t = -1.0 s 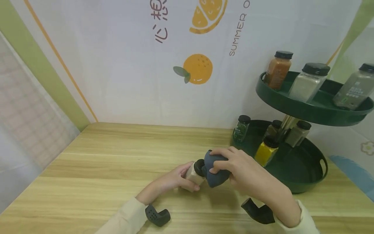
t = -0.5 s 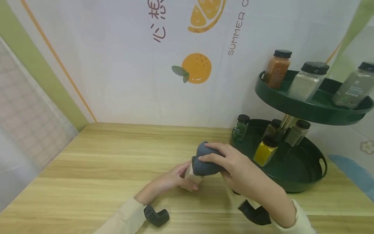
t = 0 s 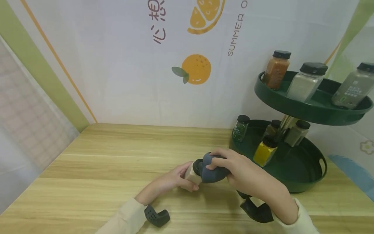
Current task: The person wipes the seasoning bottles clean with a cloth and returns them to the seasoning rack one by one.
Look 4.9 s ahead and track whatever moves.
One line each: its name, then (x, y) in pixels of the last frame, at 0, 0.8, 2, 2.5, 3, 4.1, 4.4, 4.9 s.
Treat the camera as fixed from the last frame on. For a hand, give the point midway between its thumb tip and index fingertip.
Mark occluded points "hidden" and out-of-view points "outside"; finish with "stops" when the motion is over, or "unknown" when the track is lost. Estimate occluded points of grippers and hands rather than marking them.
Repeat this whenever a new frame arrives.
dark blue cloth: (213, 169) (204, 163) (211, 166) (204, 159) (202, 164) (209, 156) (207, 164) (213, 162)
right hand: (217, 172) (206, 163) (214, 167) (206, 160) (202, 165) (210, 158) (207, 164) (211, 161)

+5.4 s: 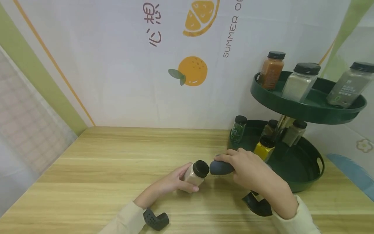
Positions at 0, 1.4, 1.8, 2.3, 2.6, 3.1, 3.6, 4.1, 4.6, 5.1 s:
beige seasoning bottle with black cap: (196, 175) (194, 174) (191, 178) (192, 174) (186, 168) (193, 174) (188, 169) (190, 170) (190, 178) (191, 173)
dark blue cloth: (221, 166) (218, 157) (199, 164) (213, 162) (219, 159) (203, 158) (203, 162) (214, 156) (197, 167) (213, 172)
left hand: (196, 181) (195, 180) (195, 176) (194, 175) (188, 166) (194, 171) (189, 167) (189, 167) (195, 173) (191, 172)
right hand: (221, 163) (219, 159) (200, 166) (213, 164) (221, 159) (204, 161) (203, 164) (215, 159) (198, 170) (214, 176)

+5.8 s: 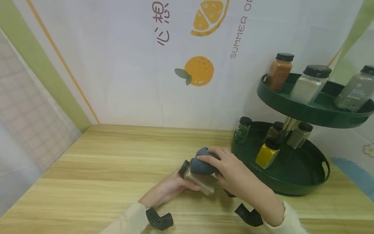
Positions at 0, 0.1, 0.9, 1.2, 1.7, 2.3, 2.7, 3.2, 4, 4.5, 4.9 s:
beige seasoning bottle with black cap: (198, 179) (197, 180) (196, 174) (198, 177) (192, 171) (197, 172) (199, 177) (193, 169) (200, 175) (192, 171) (196, 171)
dark blue cloth: (204, 162) (201, 166) (225, 170) (212, 161) (207, 170) (231, 178) (206, 163) (206, 171) (217, 158) (205, 172) (220, 179)
right hand: (206, 165) (203, 168) (226, 171) (213, 165) (208, 172) (230, 176) (209, 165) (209, 173) (219, 161) (205, 174) (220, 181)

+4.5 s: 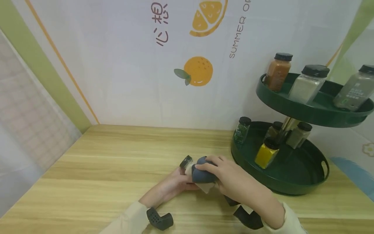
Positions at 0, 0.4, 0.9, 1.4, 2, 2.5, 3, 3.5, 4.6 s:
beige seasoning bottle with black cap: (191, 171) (195, 171) (199, 177) (195, 171) (198, 172) (190, 165) (184, 163) (194, 176) (194, 170)
dark blue cloth: (204, 172) (219, 179) (210, 162) (215, 168) (213, 160) (206, 164) (220, 162) (201, 163) (223, 162)
left hand: (196, 171) (195, 170) (198, 175) (195, 171) (196, 169) (191, 162) (185, 156) (196, 171) (194, 169)
right hand: (204, 174) (219, 181) (213, 164) (217, 170) (215, 161) (206, 166) (219, 163) (202, 165) (223, 164)

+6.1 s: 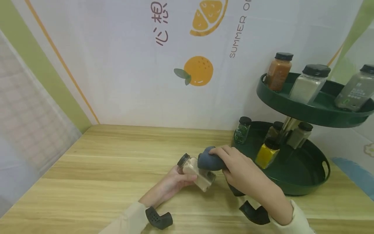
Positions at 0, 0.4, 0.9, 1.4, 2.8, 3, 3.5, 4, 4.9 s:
beige seasoning bottle with black cap: (196, 172) (193, 171) (189, 163) (189, 165) (188, 162) (189, 163) (195, 169) (187, 161) (184, 166)
dark blue cloth: (211, 160) (201, 162) (212, 166) (220, 159) (219, 167) (216, 158) (205, 156) (208, 160) (200, 157)
left hand: (195, 171) (192, 165) (188, 161) (188, 159) (182, 157) (183, 157) (190, 162) (184, 157) (182, 157)
right hand: (213, 162) (204, 166) (215, 168) (221, 161) (219, 166) (218, 160) (207, 158) (211, 163) (201, 160)

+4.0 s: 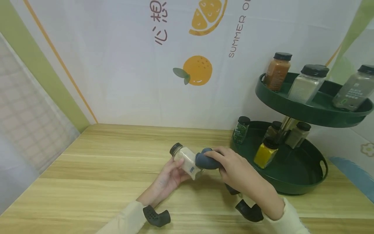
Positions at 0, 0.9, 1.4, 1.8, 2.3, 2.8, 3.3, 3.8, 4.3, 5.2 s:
beige seasoning bottle with black cap: (186, 161) (183, 165) (183, 159) (190, 161) (192, 170) (192, 167) (190, 166) (190, 167) (192, 167) (194, 170)
dark blue cloth: (207, 160) (199, 156) (207, 157) (211, 148) (207, 154) (217, 155) (218, 148) (210, 155) (218, 149) (208, 157)
left hand: (183, 156) (181, 156) (176, 154) (183, 157) (189, 165) (189, 164) (185, 163) (185, 164) (187, 164) (191, 168)
right hand: (210, 162) (200, 159) (208, 161) (213, 152) (209, 157) (218, 157) (219, 152) (212, 158) (219, 153) (210, 161)

